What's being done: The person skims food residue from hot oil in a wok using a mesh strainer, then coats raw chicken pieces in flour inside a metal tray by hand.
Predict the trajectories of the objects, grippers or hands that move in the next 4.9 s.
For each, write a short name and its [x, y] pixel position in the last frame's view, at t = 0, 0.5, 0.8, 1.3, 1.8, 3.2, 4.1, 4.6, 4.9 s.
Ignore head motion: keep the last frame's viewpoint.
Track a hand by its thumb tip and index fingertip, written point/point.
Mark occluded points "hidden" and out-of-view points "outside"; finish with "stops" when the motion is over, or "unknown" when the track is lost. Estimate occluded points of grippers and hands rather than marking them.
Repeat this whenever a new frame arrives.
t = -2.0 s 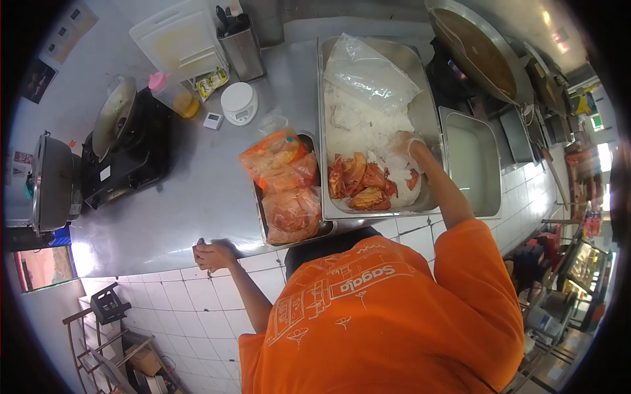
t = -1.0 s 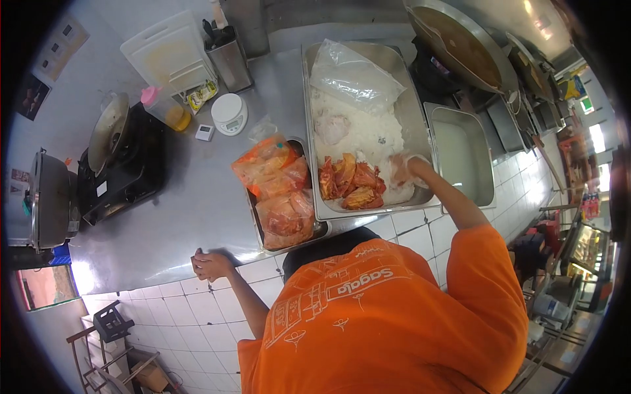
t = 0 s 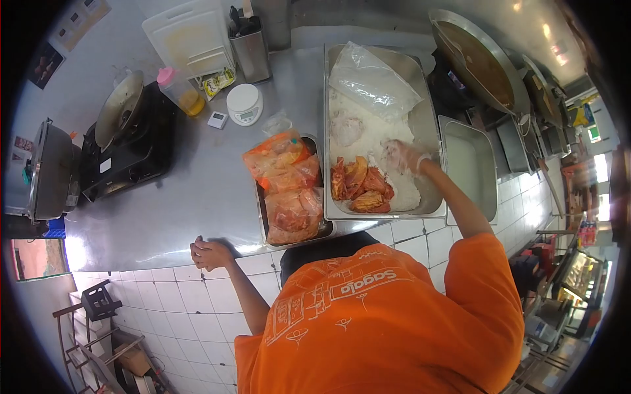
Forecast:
chicken piece: [391, 155] [396, 151] [386, 159] [366, 112] stops
chicken piece: [376, 181] [376, 181] [376, 181] [376, 181] [377, 174] [393, 183] [394, 163] [387, 161] [389, 142]
right hand: [394, 164]/[384, 153] [396, 154]/[391, 140] [398, 166]/[396, 158] [387, 150]/[382, 138] [374, 180]/[371, 155] [398, 193]/[384, 171] [394, 171]/[393, 153] [387, 178]/[374, 157] [387, 153]/[383, 130]

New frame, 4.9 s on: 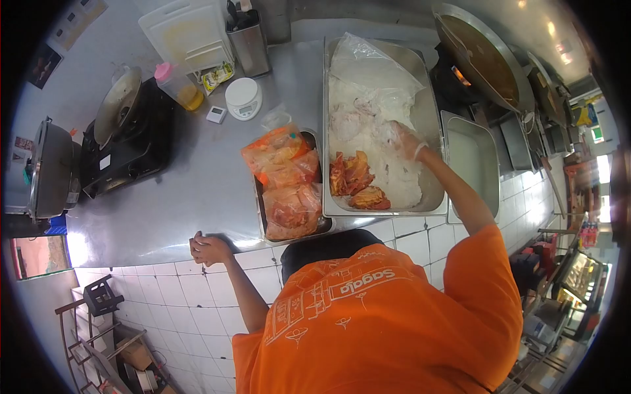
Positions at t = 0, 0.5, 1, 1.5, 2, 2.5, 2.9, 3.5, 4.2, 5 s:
chicken piece: [390, 137] [388, 147] [371, 136] stops
chicken piece: [358, 170] [358, 170] [358, 170] [357, 168] [386, 167] [396, 151] [399, 150] [397, 153] [396, 152] [392, 139]
right hand: [388, 148]/[384, 125] [390, 161]/[379, 140] [368, 138]/[366, 129] [349, 166]/[353, 157] [405, 154]/[401, 142] [394, 201]/[399, 187] [397, 165]/[394, 155] [402, 157]/[404, 150] [384, 146]/[395, 133] [382, 135]/[389, 120]

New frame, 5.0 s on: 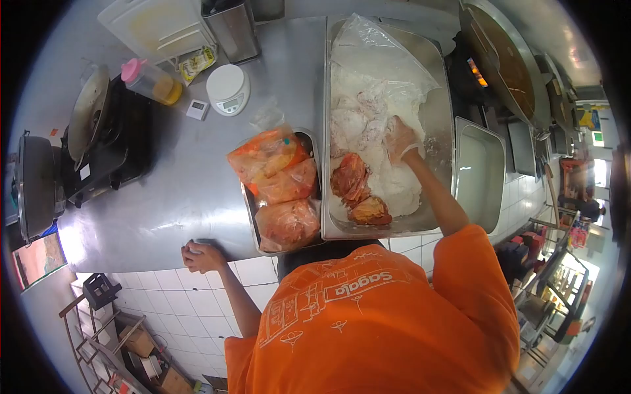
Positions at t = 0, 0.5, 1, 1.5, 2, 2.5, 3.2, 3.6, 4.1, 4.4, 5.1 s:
chicken piece: [396, 138] [400, 142] [397, 134] [405, 161] [410, 147] [343, 81] stops
chicken piece: [349, 176] [349, 176] [349, 176] [349, 176] [349, 176] [351, 171] [397, 158] [395, 158] [406, 157] [398, 154] [402, 147]
right hand: [387, 135]/[396, 117] [392, 143]/[399, 126] [387, 129]/[393, 115] [412, 170]/[412, 151] [409, 147]/[406, 133] [349, 166]/[354, 156] [407, 164]/[406, 157] [388, 209]/[389, 196] [414, 159]/[408, 151] [387, 160]/[395, 134] [391, 146]/[404, 135]

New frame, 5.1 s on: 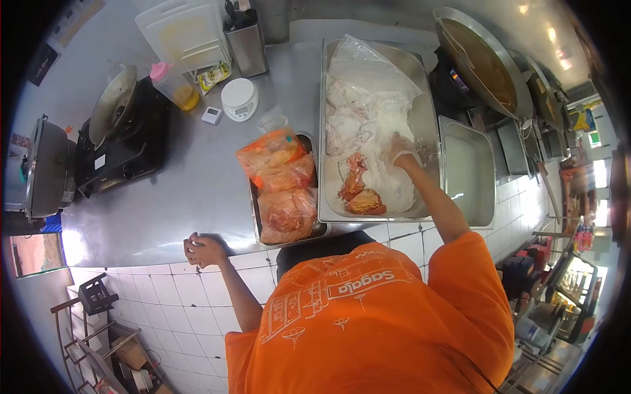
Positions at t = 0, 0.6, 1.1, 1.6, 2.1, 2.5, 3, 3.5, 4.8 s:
chicken piece: [393, 150] [389, 150] [395, 146] [390, 155] [392, 148] [391, 122] [391, 106] stops
chicken piece: [365, 202] [365, 202] [365, 202] [365, 202] [365, 202] [365, 202] [365, 197] [391, 170] [387, 160]
right hand: [383, 149]/[395, 139] [375, 146]/[387, 132] [386, 146]/[395, 128] [382, 153]/[384, 141] [386, 148]/[393, 132] [385, 126]/[388, 123] [355, 207]/[363, 202] [390, 176]/[390, 160] [379, 158]/[382, 146]

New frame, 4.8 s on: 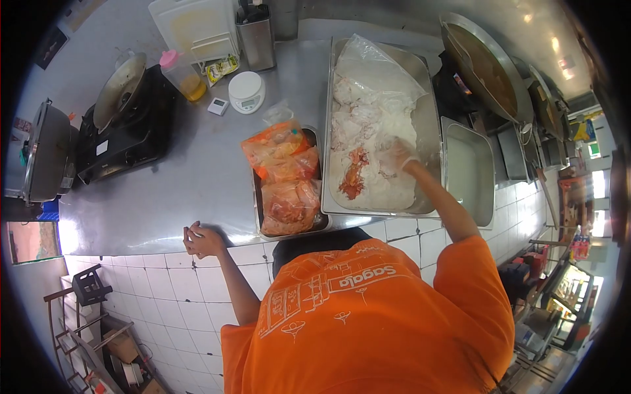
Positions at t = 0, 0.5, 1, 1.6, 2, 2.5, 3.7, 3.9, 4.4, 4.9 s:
chicken piece: [389, 158] [391, 157] [391, 144] [395, 164] [391, 153] [390, 154] [397, 159] [400, 164] [401, 139] [348, 136]
right hand: [382, 154]/[385, 143] [381, 157]/[389, 142] [385, 138]/[393, 127] [402, 162]/[403, 159] [389, 160]/[388, 147] [380, 149]/[382, 139] [394, 161]/[392, 150] [396, 167]/[397, 162] [392, 144]/[389, 133] [356, 169]/[362, 160]

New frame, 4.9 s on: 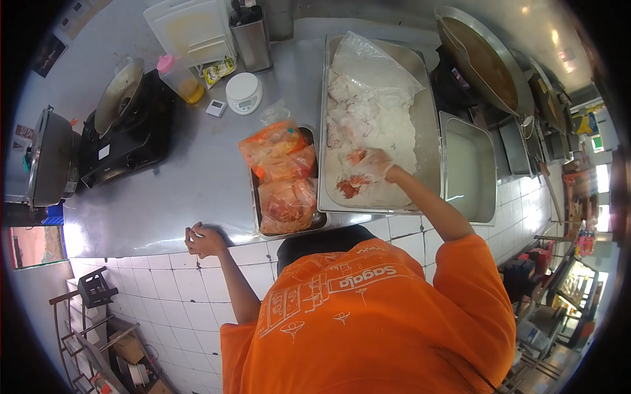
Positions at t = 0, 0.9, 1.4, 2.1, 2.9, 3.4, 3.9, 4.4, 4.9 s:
small chicken scrap: [358, 158] [380, 159] [387, 143] [387, 143] [397, 135] [392, 126] hidden hidden hidden
small chicken scrap: [348, 186] [348, 186] [348, 186] [388, 175] [400, 143] [396, 134] hidden hidden hidden
right hand: [354, 167]/[360, 158] [371, 167]/[379, 142] [352, 185]/[345, 169] [392, 175]/[388, 172] [388, 143]/[400, 122] [388, 135]/[394, 117] [345, 118]/[348, 111] [378, 125]/[386, 114] [345, 164]/[350, 135]

